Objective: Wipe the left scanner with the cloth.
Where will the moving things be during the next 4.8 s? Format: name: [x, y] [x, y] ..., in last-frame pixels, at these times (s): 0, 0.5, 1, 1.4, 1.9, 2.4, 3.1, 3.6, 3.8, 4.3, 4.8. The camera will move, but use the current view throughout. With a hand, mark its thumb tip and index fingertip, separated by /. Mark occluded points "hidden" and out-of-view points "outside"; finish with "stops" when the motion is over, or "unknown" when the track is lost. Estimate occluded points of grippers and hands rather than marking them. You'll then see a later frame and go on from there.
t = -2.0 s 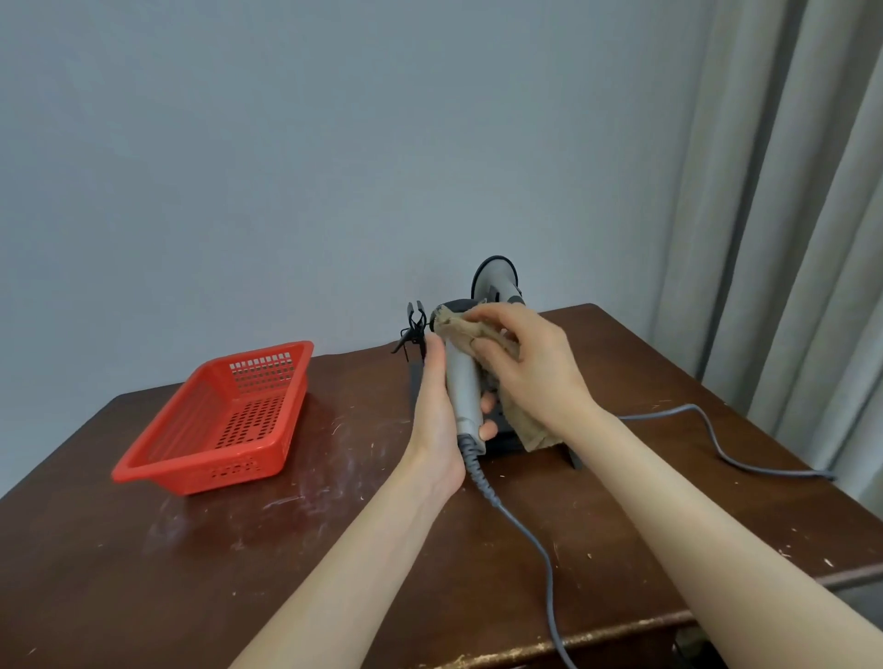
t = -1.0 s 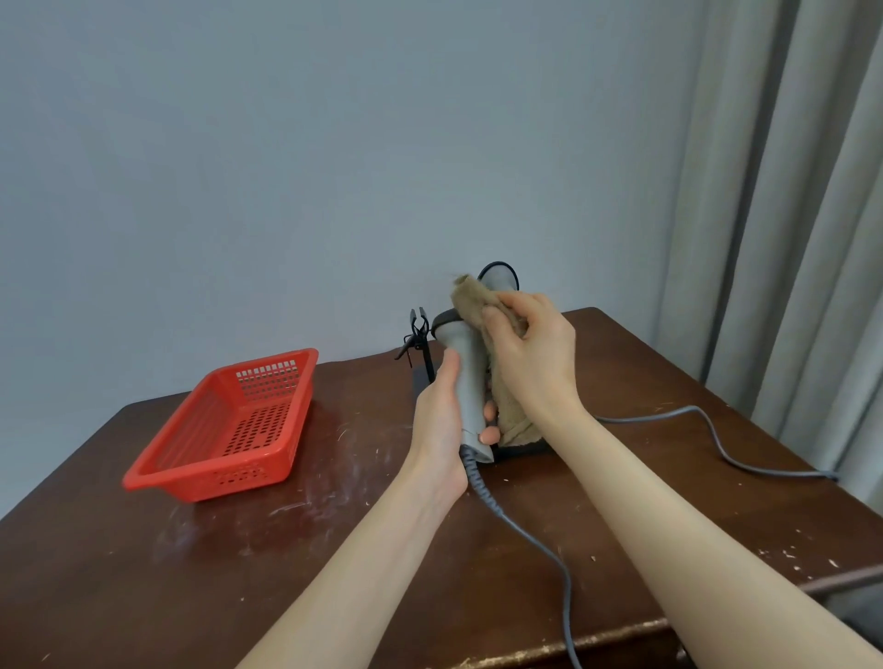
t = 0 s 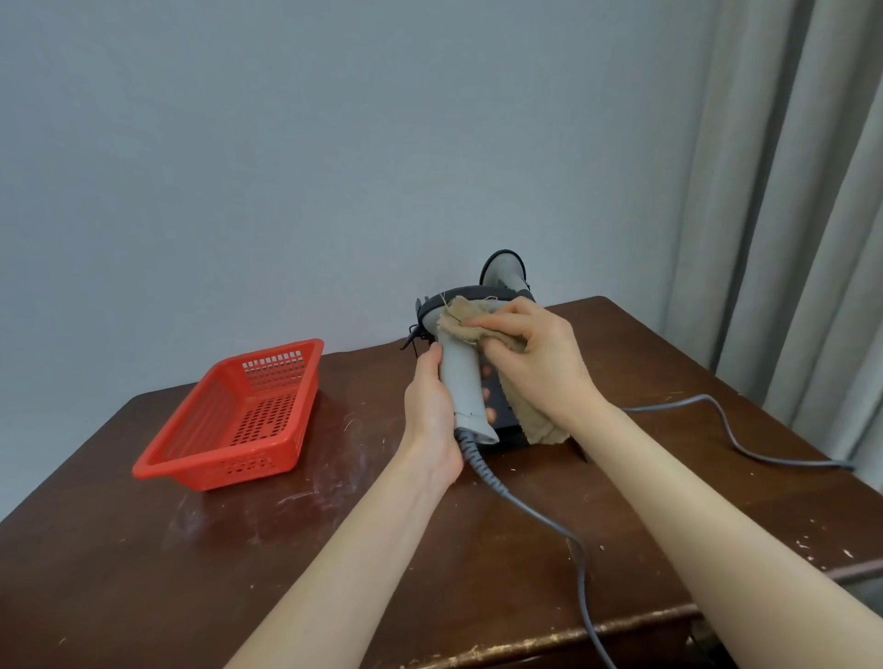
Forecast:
beige cloth: [510, 383] [515, 426] [523, 440] [512, 412] [504, 402] [510, 454] [509, 429] [512, 422] [517, 444] [521, 460] [511, 439]
left hand: [445, 342]/[476, 353] [444, 341]/[474, 351] [437, 333]/[470, 346] [443, 347]/[475, 362] [414, 338]/[480, 355] [435, 331]/[475, 363] [449, 351]/[473, 364] [447, 359]/[475, 377] [438, 361]/[468, 378] [433, 372]/[459, 388] [443, 377]/[467, 380]
right hand: [487, 335]/[463, 316] [480, 379]/[446, 367] [483, 400]/[450, 387] [483, 369]/[447, 348] [479, 349]/[443, 328] [473, 416]/[441, 413] [484, 375]/[448, 355] [490, 371]/[458, 345] [480, 399]/[447, 394] [472, 416]/[438, 415] [472, 391]/[435, 389]

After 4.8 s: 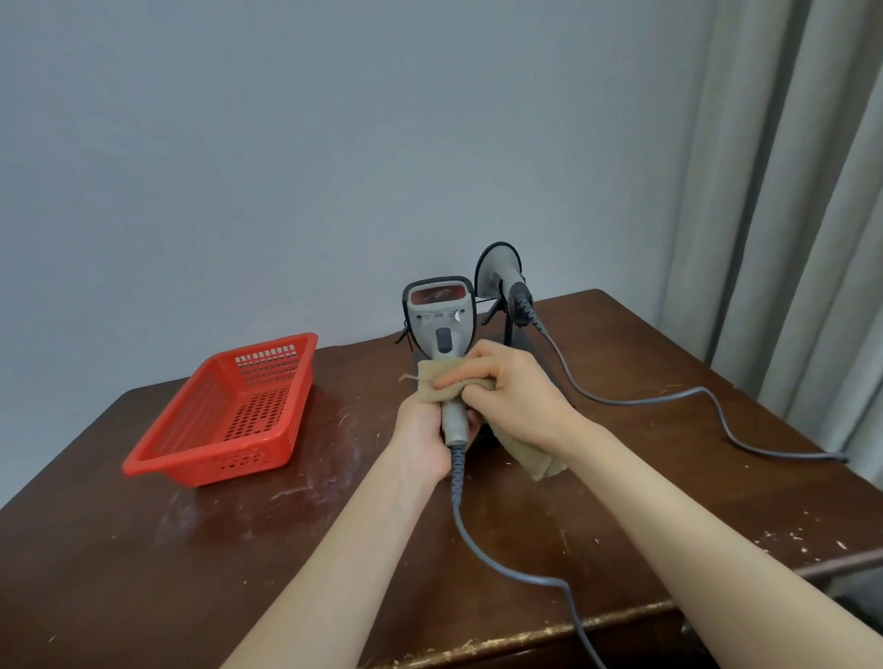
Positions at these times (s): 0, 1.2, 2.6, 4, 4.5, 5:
gray corded barcode scanner: [444, 352] [430, 358] [458, 352] [454, 352] [461, 364] [455, 369]
beige cloth: [505, 433] [539, 446] [518, 438] [517, 436] [518, 410] [519, 447]
left hand: [437, 371]/[462, 373] [464, 370]/[464, 376] [451, 355]/[480, 369] [440, 353]/[471, 372] [442, 358]/[483, 375] [440, 365]/[477, 382]
right hand: [466, 385]/[429, 383] [492, 393]/[468, 386] [479, 392]/[445, 390] [478, 385]/[441, 384] [490, 355]/[452, 339] [477, 394]/[437, 393]

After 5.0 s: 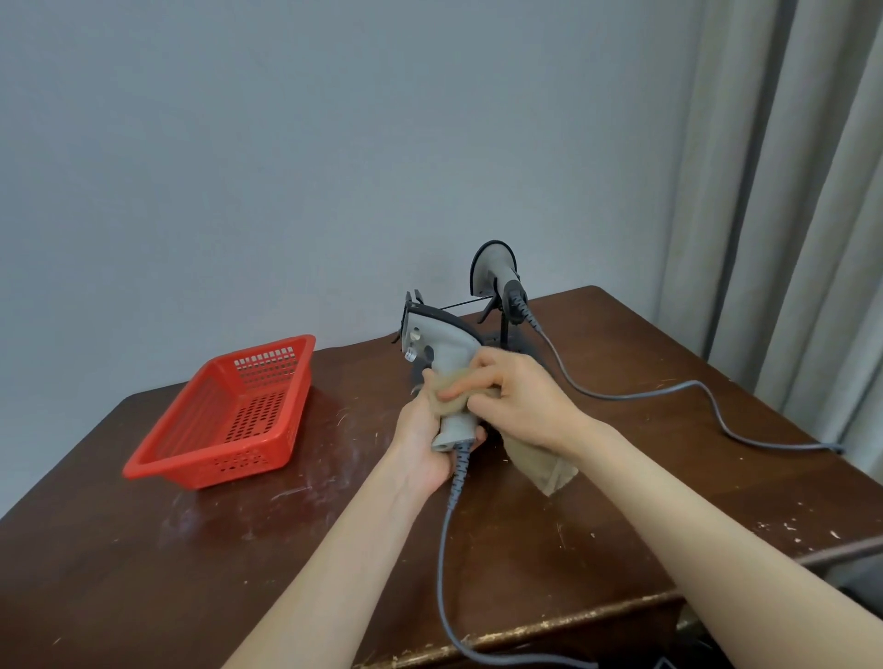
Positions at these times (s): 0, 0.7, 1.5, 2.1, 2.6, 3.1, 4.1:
gray corded barcode scanner: [451, 367] [445, 366] [436, 358] [433, 362] [439, 365] [445, 368] [443, 381]
beige cloth: [515, 443] [510, 407] [490, 407] [495, 419] [519, 402] [509, 391] [518, 408]
left hand: [436, 364]/[473, 380] [436, 357]/[465, 371] [420, 351]/[457, 379] [426, 357]/[458, 374] unknown
right hand: [473, 392]/[432, 391] [485, 351]/[455, 323] [466, 352]/[431, 330] [463, 360]/[418, 344] [508, 336]/[482, 318] [490, 318]/[480, 332] [486, 326]/[472, 323]

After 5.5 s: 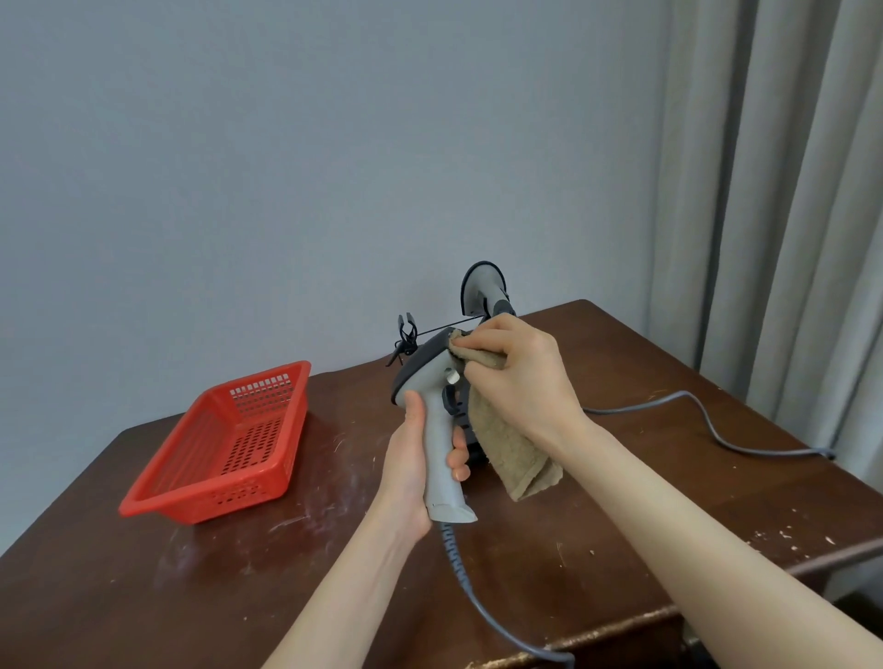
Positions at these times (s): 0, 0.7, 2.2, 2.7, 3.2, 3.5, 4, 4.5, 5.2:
beige cloth: [508, 436] [513, 440] [501, 440] [510, 444] [516, 443] [519, 441] [525, 441] [532, 442] [548, 437]
right hand: [470, 353]/[448, 340] [471, 358]/[447, 336] [466, 356]/[446, 341] [466, 355]/[445, 342] [475, 359]/[454, 351] [476, 369]/[448, 352] [479, 364]/[452, 355] [487, 355]/[471, 348] [497, 359]/[480, 357]

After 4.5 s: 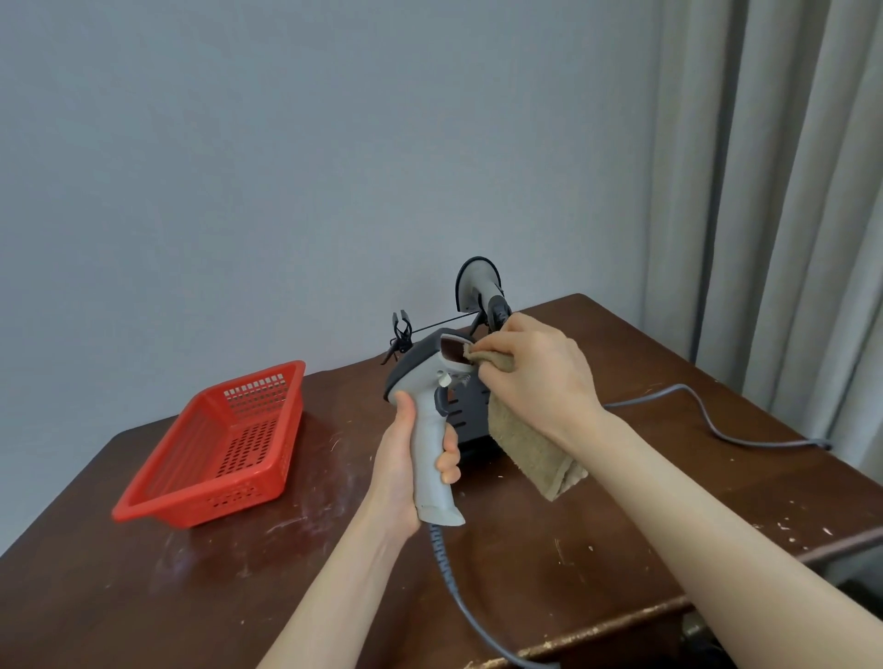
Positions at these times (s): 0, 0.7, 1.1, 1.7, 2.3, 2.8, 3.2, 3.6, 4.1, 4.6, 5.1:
beige cloth: [528, 439] [545, 434] [514, 440] [510, 443] [521, 436] [523, 428] [554, 433] [534, 446] [547, 435] [503, 447] [541, 430]
right hand: [482, 352]/[466, 344] [492, 355]/[475, 354] [465, 358]/[447, 357] [463, 360]/[443, 356] [476, 343]/[467, 343] [464, 351]/[442, 355] [498, 354]/[479, 359] [478, 365]/[456, 368] [474, 355]/[468, 348] [455, 352]/[455, 356] [476, 350]/[473, 353]

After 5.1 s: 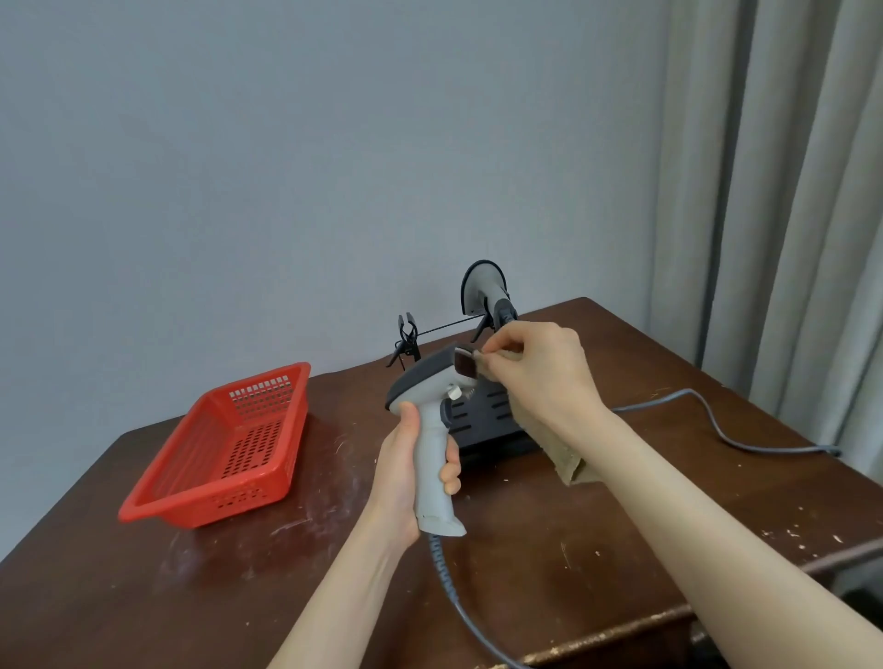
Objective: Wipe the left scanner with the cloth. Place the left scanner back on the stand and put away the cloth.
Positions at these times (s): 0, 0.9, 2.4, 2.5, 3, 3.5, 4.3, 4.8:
gray corded barcode scanner: [430, 425] [434, 435] [440, 418] [443, 420] [444, 420] [441, 408] [450, 399] [452, 367]
beige cloth: [548, 433] [495, 422] [502, 433] [508, 424] [503, 404] [525, 451] [545, 513] [541, 523]
left hand: [416, 399]/[454, 422] [411, 412]/[465, 428] [425, 393]/[465, 423] [427, 394]/[461, 423] [430, 393]/[460, 416] [439, 379]/[449, 397] [464, 406]/[456, 392] [438, 312]/[464, 352]
right hand: [482, 353]/[480, 355] [476, 362]/[462, 344] [494, 379]/[476, 362] [511, 376]/[489, 362] [498, 361]/[477, 348] [521, 374]/[492, 371] [565, 453]/[536, 447] [450, 346]/[451, 374]

